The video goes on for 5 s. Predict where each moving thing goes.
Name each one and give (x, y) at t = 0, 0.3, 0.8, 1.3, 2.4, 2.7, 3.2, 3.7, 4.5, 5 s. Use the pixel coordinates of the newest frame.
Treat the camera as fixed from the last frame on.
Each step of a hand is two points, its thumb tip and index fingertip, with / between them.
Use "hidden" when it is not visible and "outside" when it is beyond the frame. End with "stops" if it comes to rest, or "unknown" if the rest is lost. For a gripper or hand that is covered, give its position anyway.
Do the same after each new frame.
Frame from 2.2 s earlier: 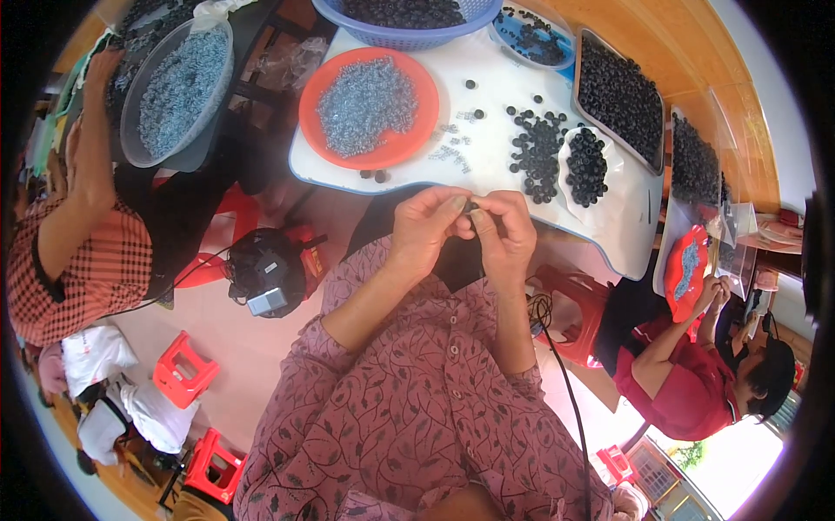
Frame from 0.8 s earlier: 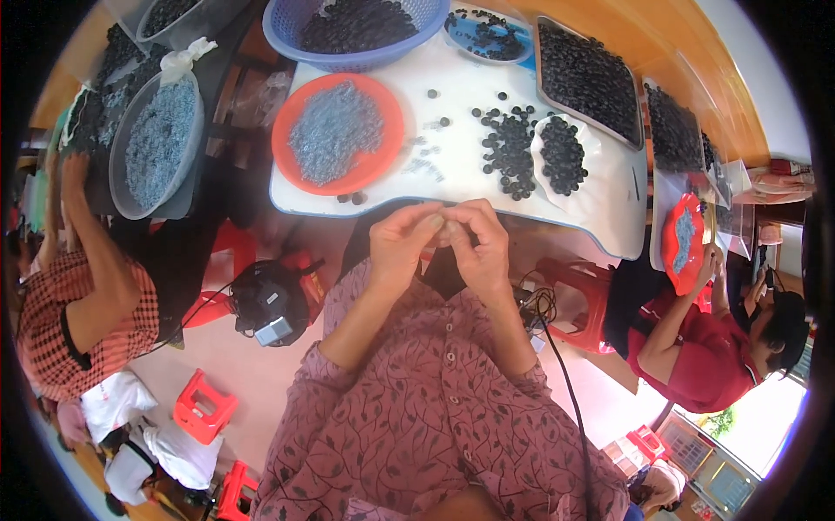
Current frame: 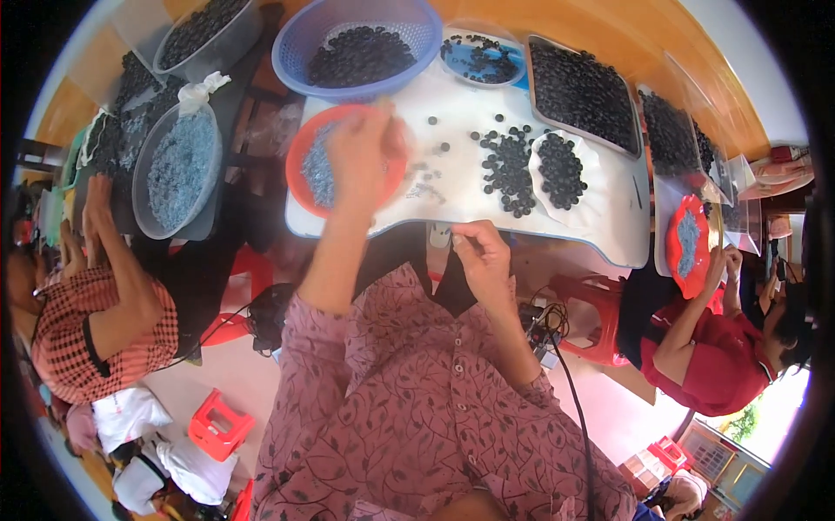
small black round cap: (488, 189) (488, 189) (488, 189) (488, 189) (488, 189) (488, 189) (488, 189) (488, 189) (472, 203) (468, 220)
left hand: (388, 105)/(397, 117) (378, 66)/(385, 73) (427, 208)/(426, 204) (423, 218)/(423, 213) (432, 217)/(431, 211) (437, 220)/(435, 219) (453, 219)/(456, 233) (484, 202)/(478, 196) (466, 200)/(474, 194) (458, 217)/(469, 209)
right hand: (460, 237)/(456, 229) (463, 236)/(459, 229) (458, 220)/(458, 209) (450, 210)/(453, 204) (459, 213)/(461, 207) (453, 226)/(459, 222) (461, 231)/(466, 224) (493, 225)/(497, 220) (495, 228)/(499, 222) (480, 228)/(483, 220)

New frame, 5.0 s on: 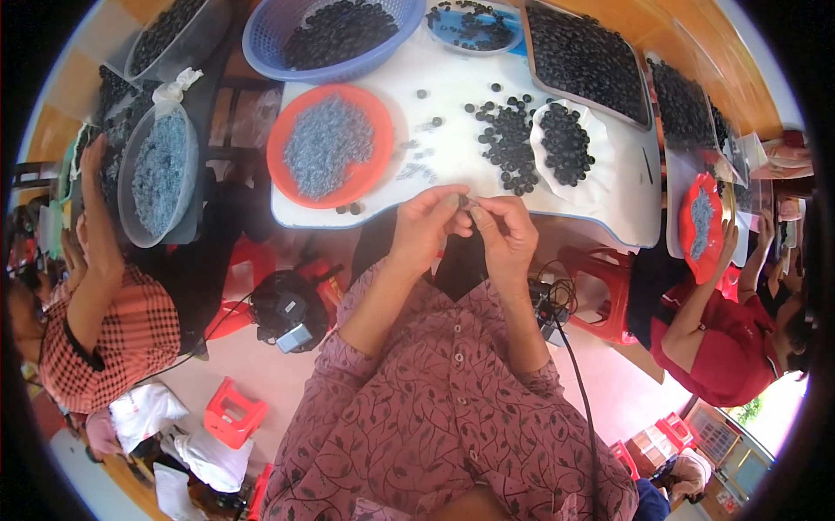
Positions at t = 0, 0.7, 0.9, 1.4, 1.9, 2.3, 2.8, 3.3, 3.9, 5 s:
small black round cap: (463, 201) (458, 222) (455, 221) (441, 210) (438, 206) (442, 206) (446, 206) (448, 209) (444, 213) hidden
small black round cap: hidden hidden hidden hidden (471, 177) (473, 195) (462, 205) (456, 207) (452, 212) hidden
left hand: (453, 198)/(465, 188) (449, 217)/(460, 211) (447, 220)/(460, 215) (429, 206)/(445, 197) (427, 204)/(444, 194) (431, 202)/(446, 193) (435, 205)/(449, 194) (440, 205)/(451, 195) (434, 206)/(446, 196) (427, 198)/(436, 191)
right hand: (477, 209)/(480, 201) (468, 223)/(471, 221) (461, 226)/(465, 226) (493, 160)/(492, 152) (474, 181)/(474, 171) (476, 202)/(472, 189) (463, 213)/(465, 200) (458, 215)/(459, 202) (455, 218)/(456, 207) (460, 216)/(454, 206)

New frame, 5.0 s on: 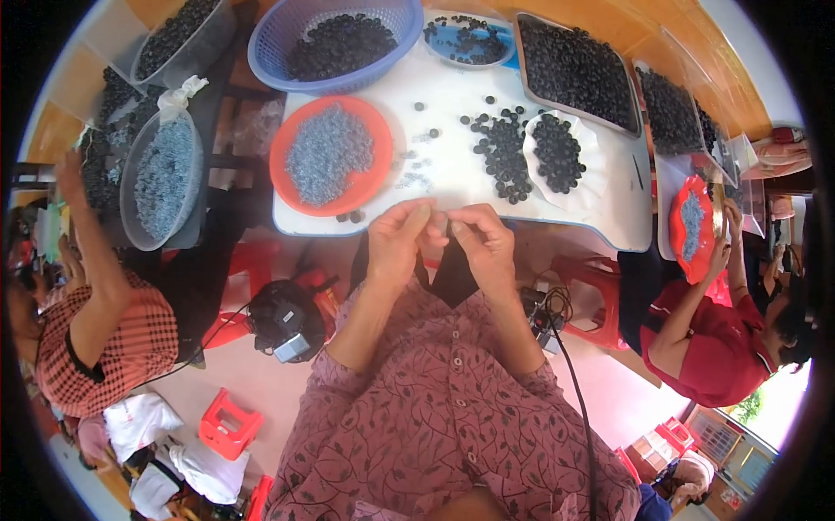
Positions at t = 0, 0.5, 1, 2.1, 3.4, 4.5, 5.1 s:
small black round cap: (433, 133) (433, 133) (433, 133) (457, 183) (457, 183) (457, 183) (465, 189)
left hand: (424, 207)/(434, 201) (339, 45)/(350, 51) (430, 133)/(431, 125) (439, 184)/(440, 174) (447, 220)/(445, 216) (454, 197)/(453, 183) (462, 198)/(462, 184)
right hand: (456, 224)/(451, 215) (451, 229)/(445, 219) (451, 228)/(446, 220) (474, 214)/(472, 203) (458, 223)/(451, 227) (473, 214)/(472, 208) (478, 213)/(478, 205)

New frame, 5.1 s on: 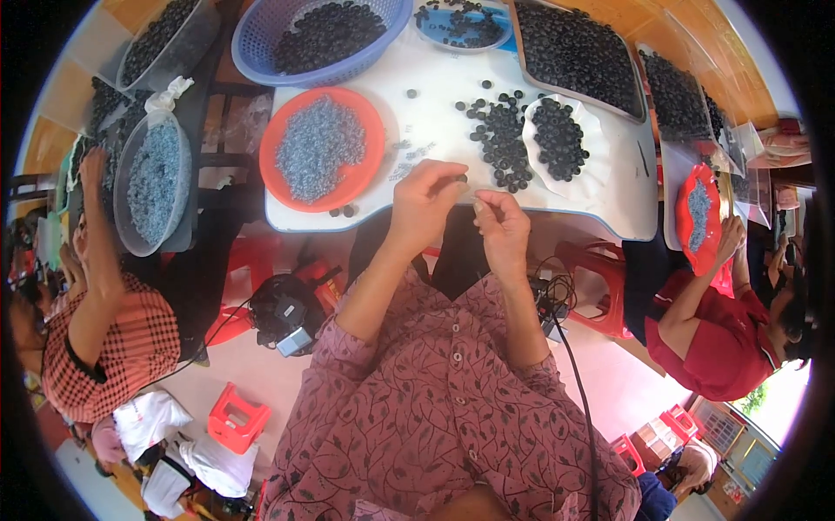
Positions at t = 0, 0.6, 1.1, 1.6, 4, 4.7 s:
small black round cap: (462, 178) (459, 198) (452, 202) (464, 211) hidden (447, 222)
left hand: (459, 188)/(460, 173) (452, 201)/(460, 185) (440, 202)/(453, 188) (459, 210)/(462, 199) unknown
right hand: (477, 203)/(477, 194) (481, 203)/(476, 198) (477, 204)/(473, 200) (473, 209)/(468, 206) (494, 175)/(505, 169) (488, 178)/(494, 172)

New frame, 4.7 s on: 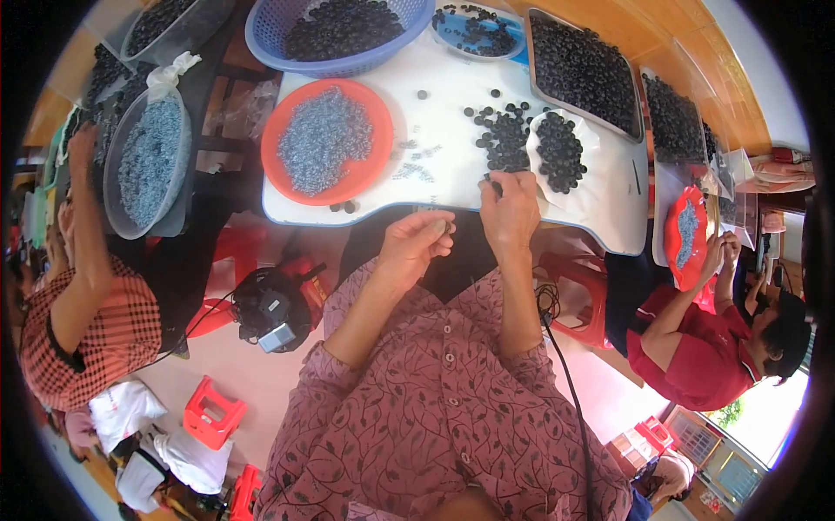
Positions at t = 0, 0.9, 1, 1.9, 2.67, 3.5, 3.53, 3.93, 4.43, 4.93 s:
small black round cap: (496, 186) (453, 207) (454, 206) (457, 213) (453, 217) hidden hidden hidden hidden hidden
right hand: (488, 184)/(495, 179) (455, 211)/(458, 202) (456, 211)/(458, 201) (457, 223)/(461, 212) (453, 225)/(457, 214) (447, 227)/(448, 219) (447, 227)/(447, 220) (451, 225)/(446, 220) (459, 223)/(455, 215) (455, 223)/(454, 214)

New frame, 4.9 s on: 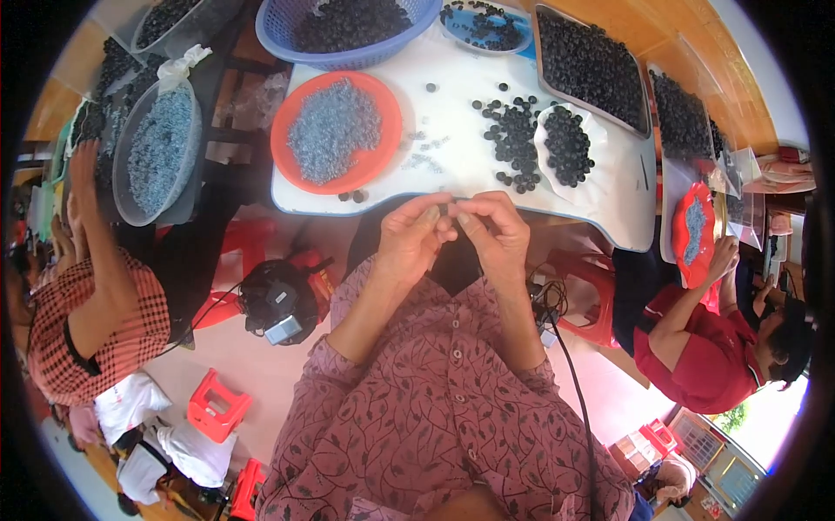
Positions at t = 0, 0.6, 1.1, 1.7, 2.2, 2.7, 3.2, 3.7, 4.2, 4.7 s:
small black round cap: hidden hidden hidden hidden (489, 176) (463, 192) (464, 206) (446, 223) (453, 221) (455, 217)
left hand: (433, 209)/(447, 196) (367, 50)/(374, 59) (361, 28)/(351, 28) (488, 174)/(490, 167) (493, 181)/(497, 167) (452, 190)/(466, 180) (456, 207)/(467, 196) (440, 222)/(449, 214) (446, 220)/(455, 212) (448, 215)/(458, 209)
right hand: (464, 215)/(462, 206) (461, 215)/(460, 206) (452, 196)/(451, 186) (473, 208)/(477, 201) (495, 210)/(498, 205) (482, 206)/(484, 198) (471, 214)/(473, 206) (456, 225)/(457, 222) (501, 166)/(507, 149) (497, 164)/(502, 153)

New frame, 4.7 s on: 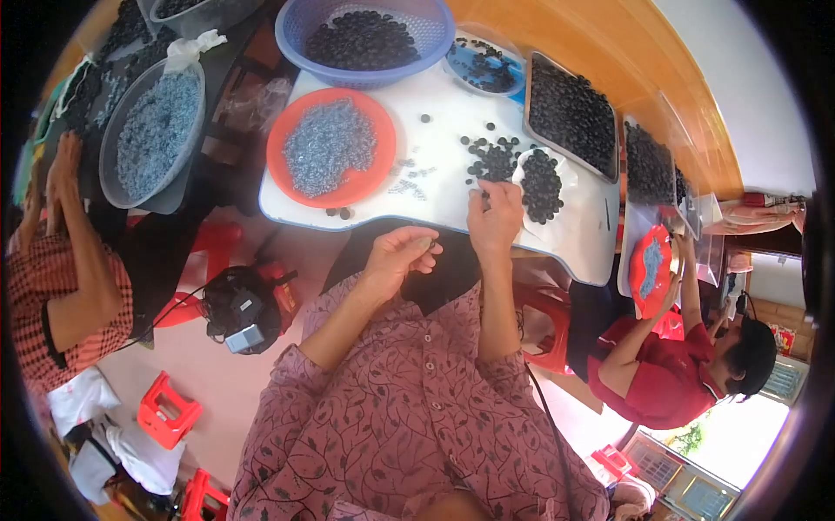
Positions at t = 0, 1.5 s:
small black round cap: (432, 242) (432, 222)
small black round cap: (484, 194) (448, 222)
left hand: (426, 239)/(435, 235) (420, 221)/(434, 213)
right hand: (474, 196)/(481, 187) (451, 228)/(450, 216)

